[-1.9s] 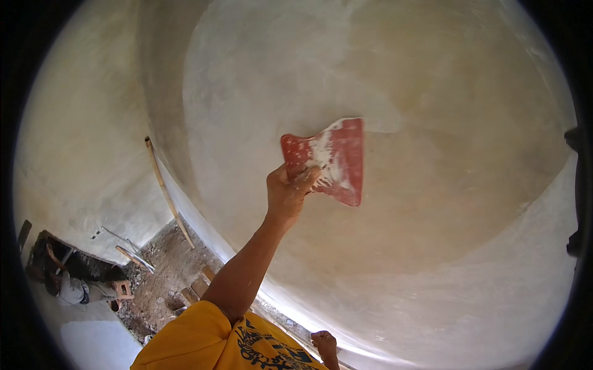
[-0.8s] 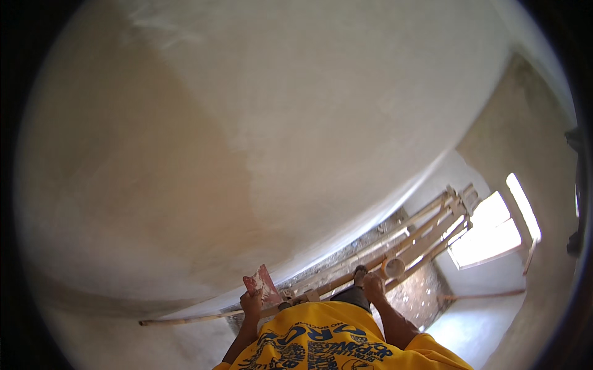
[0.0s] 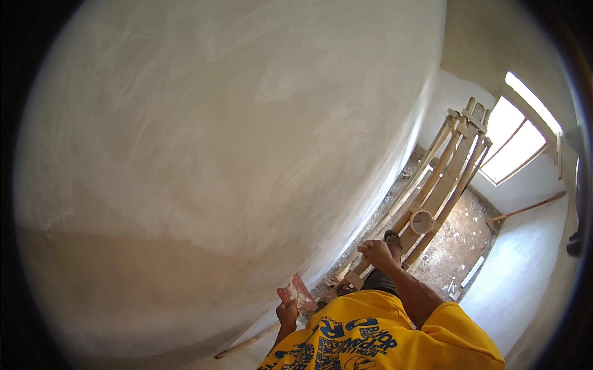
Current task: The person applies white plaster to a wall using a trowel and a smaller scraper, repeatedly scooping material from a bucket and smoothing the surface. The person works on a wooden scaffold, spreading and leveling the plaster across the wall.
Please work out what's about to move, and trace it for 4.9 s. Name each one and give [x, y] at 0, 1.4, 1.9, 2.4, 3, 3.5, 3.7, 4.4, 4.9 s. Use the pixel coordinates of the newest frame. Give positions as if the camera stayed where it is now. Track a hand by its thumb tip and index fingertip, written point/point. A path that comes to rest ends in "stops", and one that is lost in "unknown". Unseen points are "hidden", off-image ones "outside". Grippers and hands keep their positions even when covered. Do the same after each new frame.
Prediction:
red plastic plaster spreader: [296, 292] [270, 315] [269, 296] [282, 296] [283, 291] [295, 280] [310, 276] [333, 259] [339, 255]
left hand: [295, 300]/[296, 304] [269, 321]/[271, 324] [268, 305]/[268, 306] [279, 304]/[278, 306] [278, 296]/[277, 298] [290, 285]/[289, 282] [302, 276]/[295, 264] [326, 260]/[328, 260] [334, 255]/[336, 255]
right hand: [360, 247]/[363, 252] [181, 165]/[189, 111] [186, 175]/[201, 123] [197, 159]/[203, 124] [335, 238]/[336, 235] [395, 270]/[393, 271] [402, 263]/[401, 265] [414, 224]/[417, 222] [417, 226]/[415, 225]

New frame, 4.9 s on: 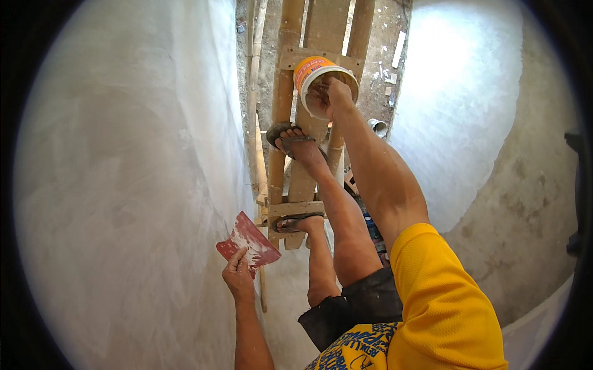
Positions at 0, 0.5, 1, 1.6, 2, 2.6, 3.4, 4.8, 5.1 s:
red plastic plaster spreader: [248, 243] [251, 228] [249, 232] [247, 233] [247, 233] [243, 231] [239, 232] [250, 225] [271, 223]
metal putty knife with wooden handle: [321, 92] [341, 112] [332, 115] [327, 89] [324, 95] [349, 97] [331, 115] [335, 193] [317, 233]
left hand: [244, 255]/[245, 246] [246, 243]/[248, 233] [245, 247]/[247, 238] [244, 248]/[246, 238] [245, 250]/[246, 240] [240, 250]/[242, 238] [238, 251]/[240, 239] [238, 238]/[235, 223] [255, 233]/[255, 214]
right hand: [325, 78]/[319, 77] [351, 131]/[347, 123] [349, 128]/[343, 115] [352, 101]/[349, 90] [338, 107]/[333, 100] [366, 115]/[364, 107] [329, 129]/[335, 125] [345, 221]/[342, 204] [334, 241]/[331, 234]

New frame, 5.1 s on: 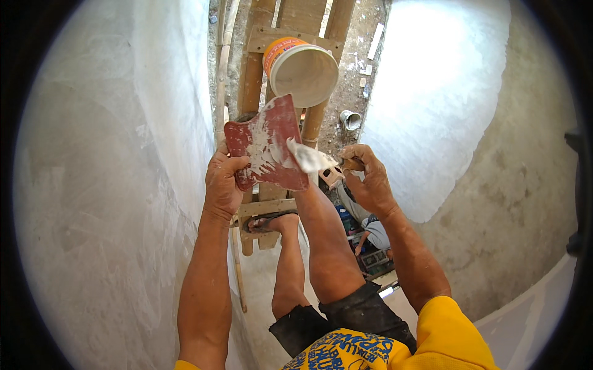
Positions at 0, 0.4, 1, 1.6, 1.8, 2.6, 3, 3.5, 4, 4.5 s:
red plastic plaster spreader: [267, 145] [272, 143] [274, 145] [291, 144] [263, 143] [225, 178] [227, 180] [222, 168] [246, 153] [249, 155]
metal putty knife with wooden handle: [326, 162] [329, 160] [357, 139] [339, 156] [335, 133] [313, 61] [290, 79] [319, 95] [314, 163] [295, 154]
left hand: [244, 158]/[246, 134] [244, 155]/[252, 120] [245, 155]/[252, 124] [264, 156]/[269, 122] [234, 162]/[238, 125] [205, 200]/[201, 169] [207, 201]/[203, 173] [202, 187]/[201, 163] [225, 166]/[227, 142] [228, 168]/[232, 137]
right hand: [349, 170]/[347, 156] [355, 153]/[356, 144] [343, 172]/[349, 144] [332, 168]/[341, 153] [346, 154]/[347, 143] [285, 83]/[307, 80] [281, 87]/[290, 82] [333, 103]/[334, 102] [337, 189]/[338, 170] [313, 171]/[318, 159]

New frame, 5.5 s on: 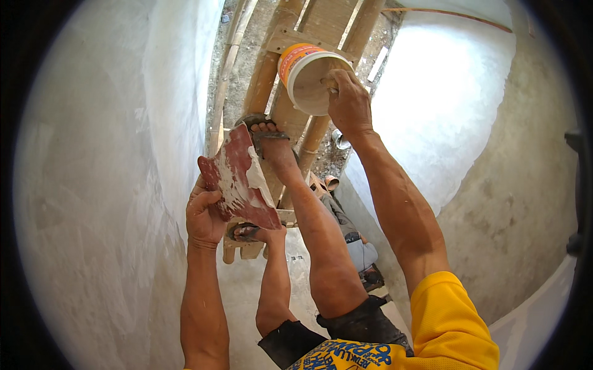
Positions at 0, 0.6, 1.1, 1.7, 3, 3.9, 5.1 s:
red plastic plaster spreader: [239, 179] [240, 180] [229, 215] hidden [283, 10] [217, 70] [213, 84]
metal putty knife with wooden handle: [331, 84] [350, 89] hidden hidden hidden hidden hidden
left hand: [217, 193]/[218, 161] [216, 195]/[217, 162] [152, 265]/[167, 148] unknown
right hand: [334, 88]/[333, 74] [348, 88]/[357, 69] [365, 110]/[361, 82] unknown

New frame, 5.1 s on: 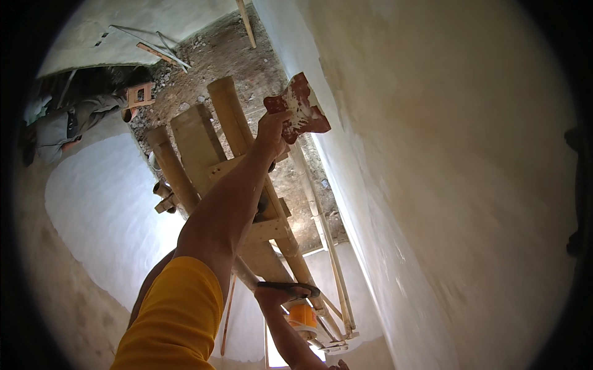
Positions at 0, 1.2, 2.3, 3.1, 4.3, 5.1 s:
red plastic plaster spreader: [298, 109] [304, 118] [303, 90] [296, 139] [318, 140] [297, 81]
left hand: [289, 110]/[290, 106] [292, 116]/[292, 111] [295, 87]/[297, 83] [293, 138]/[292, 134] [311, 139]/[312, 137] [289, 78]/[290, 75]
right hand: [329, 366]/[334, 361] [272, 281]/[280, 278] [313, 343]/[320, 340] [323, 352]/[329, 348] [282, 295]/[288, 291] [282, 296]/[289, 292]

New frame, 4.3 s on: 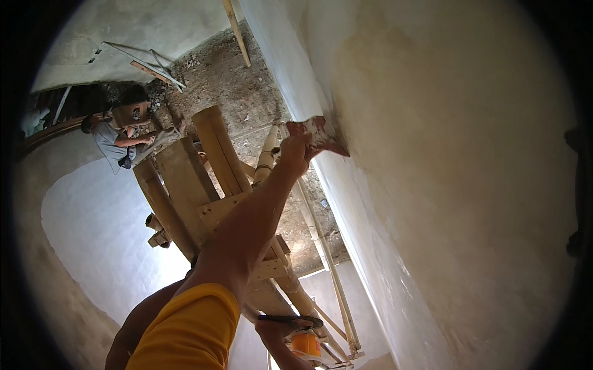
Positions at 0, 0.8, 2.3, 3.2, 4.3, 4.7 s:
red plastic plaster spreader: [318, 136] [290, 61] [287, 58] [304, 27] outside hidden
left hand: [309, 134]/[310, 133] [281, 57]/[281, 55] [282, 61]/[282, 53] [315, 69]/[311, 59] [347, 37]/[344, 10] unknown
right hand: [285, 328]/[292, 322] [285, 329]/[293, 324] outside outside outside outside

